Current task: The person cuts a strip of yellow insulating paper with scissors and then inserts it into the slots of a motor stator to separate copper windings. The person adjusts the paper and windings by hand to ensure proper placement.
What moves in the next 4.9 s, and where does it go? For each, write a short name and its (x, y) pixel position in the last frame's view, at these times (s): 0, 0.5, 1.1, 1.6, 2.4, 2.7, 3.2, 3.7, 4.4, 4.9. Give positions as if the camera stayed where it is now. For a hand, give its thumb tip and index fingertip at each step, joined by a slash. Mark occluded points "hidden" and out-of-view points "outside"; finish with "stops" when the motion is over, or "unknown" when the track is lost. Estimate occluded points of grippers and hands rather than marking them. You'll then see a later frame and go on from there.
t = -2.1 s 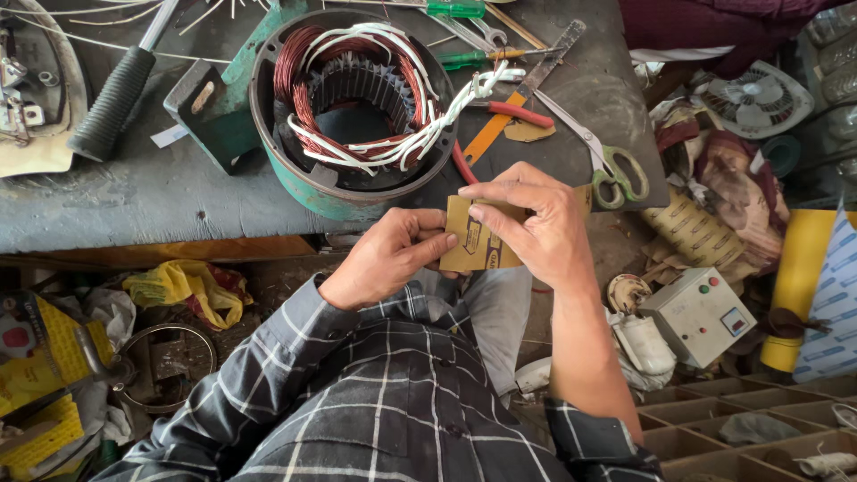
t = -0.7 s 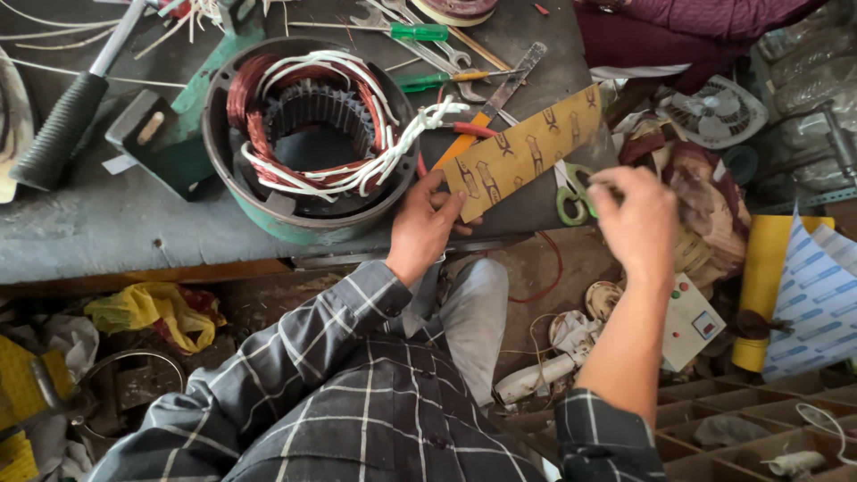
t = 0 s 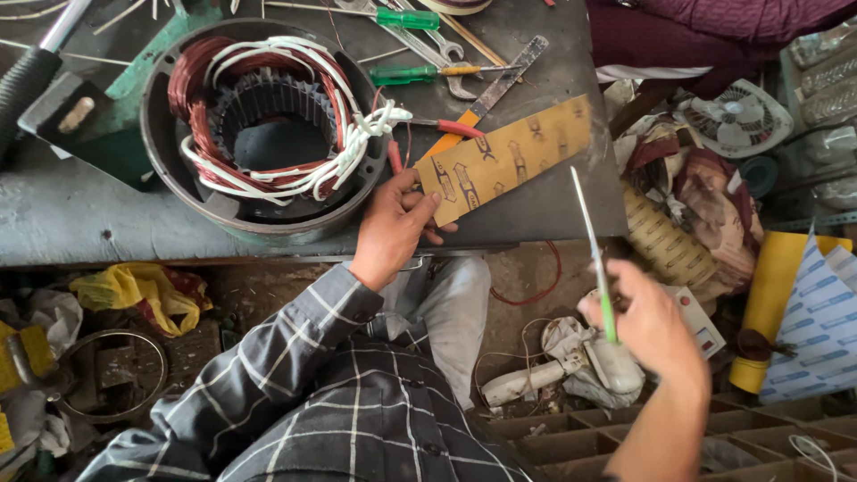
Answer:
green-handled scissors: (599, 265) (492, 272) (498, 252) (499, 249) (500, 228) (503, 212) (523, 190) (522, 163) (521, 174) (503, 248)
long yellow printed paper strip: (505, 158) (505, 158) (505, 154) (506, 148) (514, 124) (515, 118) (526, 100) (521, 78) (499, 104) (499, 104)
small yellow paper piece: hidden hidden hidden hidden hidden hidden (442, 175) (439, 174) (440, 176) (459, 211)
left hand: (437, 195)/(443, 175) (440, 194)/(443, 177) (443, 192)/(443, 171) (443, 189)/(444, 176) (443, 182)/(448, 172) (443, 180)/(448, 166) (442, 179)/(448, 167) (440, 178)/(445, 166) (441, 181)/(444, 160) (456, 217)/(463, 201)
right hand: (583, 305)/(597, 271) (486, 326)/(478, 287) (481, 299)/(474, 264) (489, 282)/(473, 261) (487, 264)/(476, 244) (496, 245)/(482, 230) (527, 220)/(503, 211) (534, 190)/(509, 190) (540, 212)/(506, 199) (497, 287)/(485, 252)

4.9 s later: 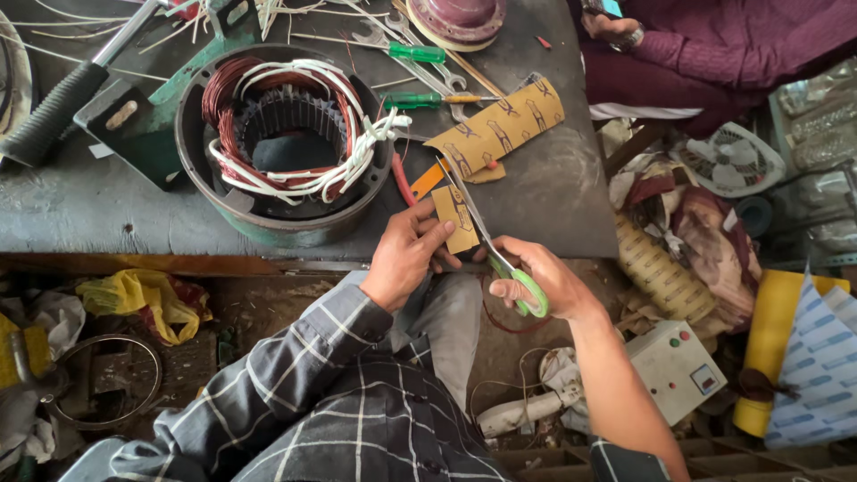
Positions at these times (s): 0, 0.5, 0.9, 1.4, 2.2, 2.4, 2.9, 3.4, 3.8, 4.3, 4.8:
green-handled scissors: (491, 246) (493, 272) (498, 280) (489, 287) (497, 287) (500, 286) (514, 275) (527, 261) (526, 257) (535, 262) (535, 261)
small yellow paper piece: (455, 220) (458, 244) (455, 247) (453, 251) (453, 261) (453, 264) (452, 254) (454, 251) (459, 263) stops
left hand: (452, 224)/(459, 211) (454, 251)/(466, 235) (451, 255)/(466, 236) (450, 259)/(468, 240) (449, 269)/(467, 245) (447, 273)/(466, 241) (448, 263)/(462, 220) (450, 259)/(461, 236) (451, 265)/(466, 263) stops
right hand: (488, 291)/(479, 260) (483, 319)/(486, 280) (497, 319)/(485, 291) (481, 330)/(469, 301) (490, 330)/(496, 289) (501, 324)/(502, 287) (485, 317)/(496, 280) (472, 280)/(509, 247) (477, 290)/(503, 249) (485, 288)/(512, 250) (485, 288)/(515, 249)

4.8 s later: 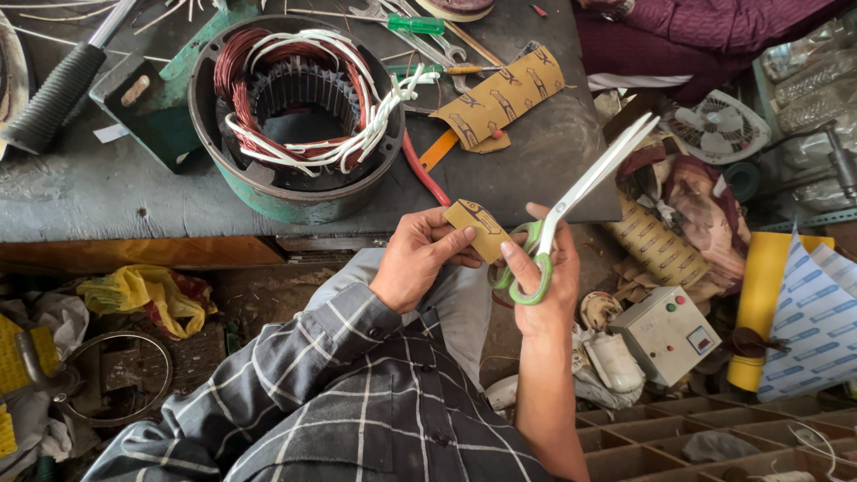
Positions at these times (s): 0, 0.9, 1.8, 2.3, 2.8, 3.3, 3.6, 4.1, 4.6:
green-handled scissors: (553, 218) (531, 235) (500, 290) (503, 289) (513, 291) (523, 290) (523, 290) (531, 286) (516, 296)
small yellow paper piece: (478, 230) (472, 228) (470, 229) (471, 229) (473, 232) (477, 242) (481, 244) (485, 254) (480, 252)
left hand: (470, 229)/(482, 227) (470, 233)/(479, 224) (471, 234)/(478, 227) (471, 235)/(480, 229) (474, 237)/(481, 232) (478, 246)/(484, 243) (482, 249)/(489, 244) (485, 259)/(493, 253) (477, 254)/(488, 246)
right hand: (505, 248)/(532, 209) (497, 270)/(507, 234) (488, 337)/(480, 295) (487, 330)/(485, 294) (501, 328)/(501, 294) (525, 323)/(516, 293) (524, 323)/(516, 295) (515, 330)/(516, 293) (501, 343)/(502, 301)

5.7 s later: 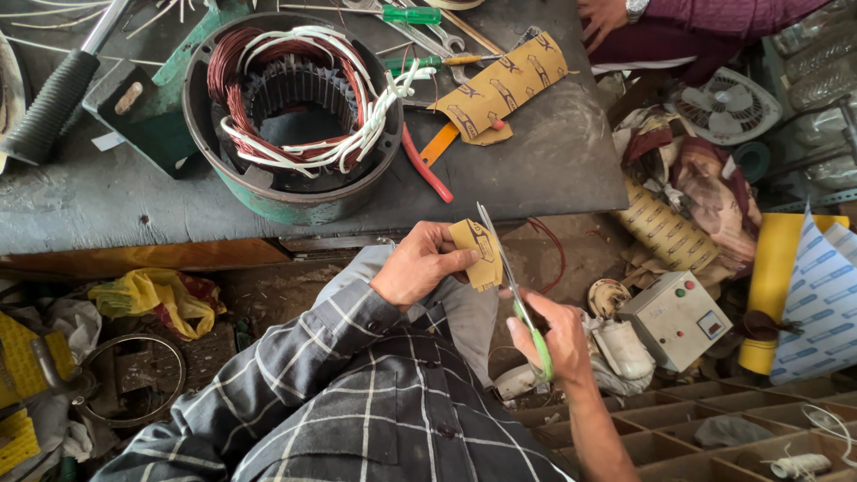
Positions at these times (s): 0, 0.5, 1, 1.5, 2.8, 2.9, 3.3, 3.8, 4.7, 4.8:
green-handled scissors: (516, 292) (551, 265) (569, 159) stops
long yellow printed paper strip: (501, 84) (501, 84) (501, 84) (501, 84) (497, 75) (498, 73) (562, 111) (556, 248) (530, 287) (526, 294)
small yellow paper piece: (478, 253) (473, 250) (462, 240) (457, 220) (435, 214) (434, 213) (442, 208) (472, 260) (465, 296) (464, 299)
left hand: (476, 256)/(486, 253) (473, 252)/(481, 247) (463, 241)/(472, 237) (445, 220)/(454, 202) (438, 218)/(447, 199) (437, 216)/(444, 206) (439, 213)/(453, 215) (472, 266)/(465, 221) (463, 299)/(471, 294) (465, 301)/(466, 297)
right hand: (512, 320)/(507, 291) (523, 296)/(542, 264) (568, 194)/(583, 155) (483, 222)/(476, 201) (466, 129)/(461, 86) (470, 112)/(462, 86) (521, 169)/(512, 148) (504, 292)/(513, 270) (485, 312)/(505, 299) (485, 317)/(503, 303)

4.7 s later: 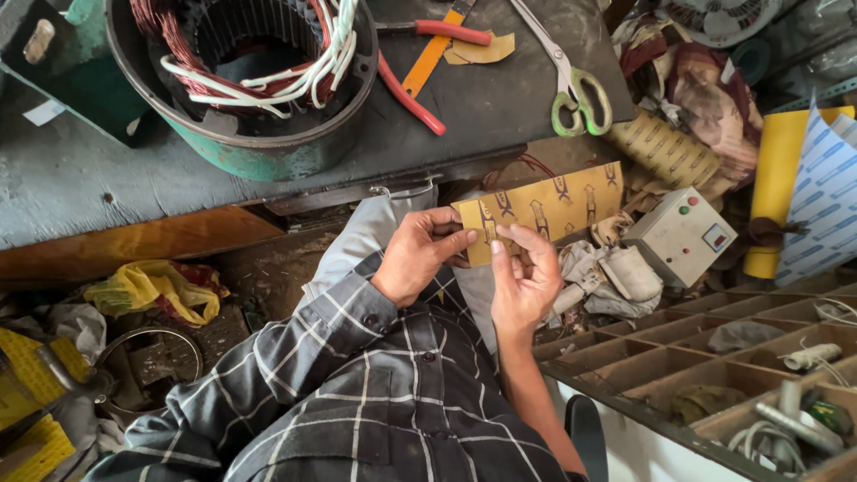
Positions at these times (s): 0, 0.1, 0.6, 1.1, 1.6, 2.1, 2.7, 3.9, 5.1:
green-handled scissors: (564, 70) (564, 70) (564, 70) (564, 70) (564, 70) (564, 70) (564, 70) (511, 303) (498, 311)
long yellow printed paper strip: (542, 212) (539, 219) (560, 233) (555, 237) (550, 238) (525, 217) (450, 251) (479, 259) (542, 248)
small yellow paper piece: (473, 232) (473, 235) (474, 242) (471, 245) (469, 245) (435, 228) hidden hidden hidden
left hand: (472, 235)/(479, 229) (474, 237)/(474, 233) (474, 247)/(475, 232) (470, 244)/(471, 240) (468, 243)/(469, 243) (435, 225)/(430, 226) (398, 244)/(396, 245) (421, 249)/(422, 249) (484, 235)/(482, 234)
right hand: (497, 246)/(516, 228) (497, 251)/(515, 232) (496, 259)/(511, 243) (492, 262)/(509, 247) (490, 261)/(510, 243) (572, 230)/(619, 209) (545, 215)/(563, 190) (501, 355)/(512, 310) (490, 330)/(483, 318)

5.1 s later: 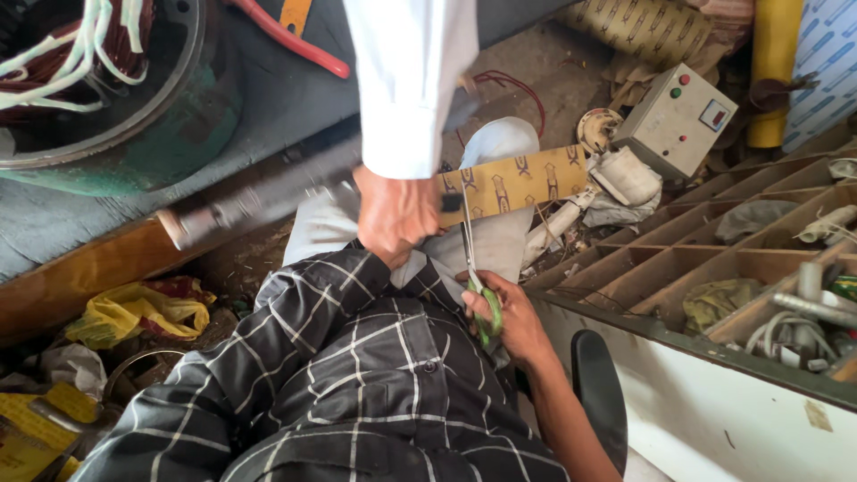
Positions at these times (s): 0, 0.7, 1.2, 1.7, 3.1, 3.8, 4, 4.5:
green-handled scissors: (473, 268) (495, 290) (495, 289) (488, 288) (575, 195) (502, 186) (539, 157) outside
long yellow printed paper strip: (509, 185) (530, 209) (527, 206) (520, 207) (523, 213) (521, 199) (533, 181) outside
small yellow paper piece: hidden hidden hidden hidden (450, 221) (413, 208) (397, 208) (386, 208)
left hand: (440, 185)/(439, 185) (465, 217)/(461, 215) (465, 217)/(462, 213) (455, 221)/(457, 212) (448, 216)/(446, 216) (413, 205)/(415, 199) (399, 199)/(398, 192) (391, 195)/(397, 188)
right hand: (464, 295)/(458, 280) (488, 320)/(480, 302) (485, 318)/(481, 301) (478, 313)/(474, 295) (527, 242)/(565, 205) (502, 215)/(515, 183) (528, 196)/(554, 160) outside

